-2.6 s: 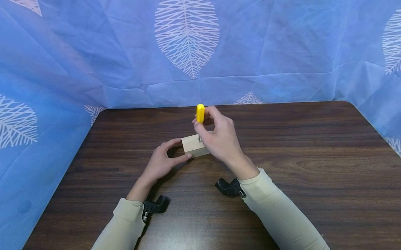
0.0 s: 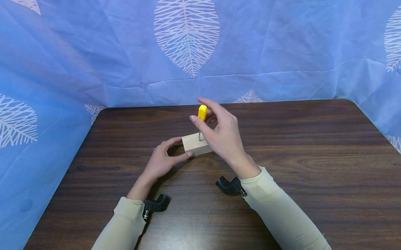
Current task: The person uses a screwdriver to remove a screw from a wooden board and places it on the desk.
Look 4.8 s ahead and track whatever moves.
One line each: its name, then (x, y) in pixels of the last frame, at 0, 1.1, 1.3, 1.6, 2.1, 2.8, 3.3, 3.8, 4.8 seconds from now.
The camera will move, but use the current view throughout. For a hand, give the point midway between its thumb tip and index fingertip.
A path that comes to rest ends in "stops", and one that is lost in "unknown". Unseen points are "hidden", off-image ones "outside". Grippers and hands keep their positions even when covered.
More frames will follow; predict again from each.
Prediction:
yellow-handled screwdriver: (201, 120) (200, 120) (199, 121) (201, 120) (203, 120) (226, 120) (276, 147) (268, 150) (268, 149)
right hand: (199, 110) (200, 117) (199, 118) (202, 113) (202, 115) (227, 114) (274, 139) (274, 142) (204, 137)

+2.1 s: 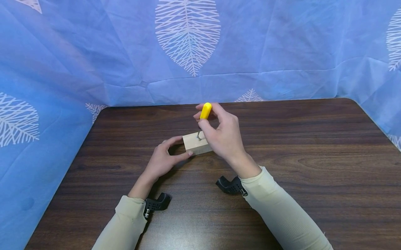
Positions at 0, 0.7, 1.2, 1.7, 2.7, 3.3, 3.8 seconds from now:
yellow-handled screwdriver: (204, 119) (227, 119) (277, 146) (269, 149) stops
small metal screw: (199, 137) (198, 137) (198, 137) (198, 137) (198, 137) (207, 128) hidden
right hand: (203, 114) (228, 113) (275, 138) (275, 141) (205, 136) (212, 130) unknown

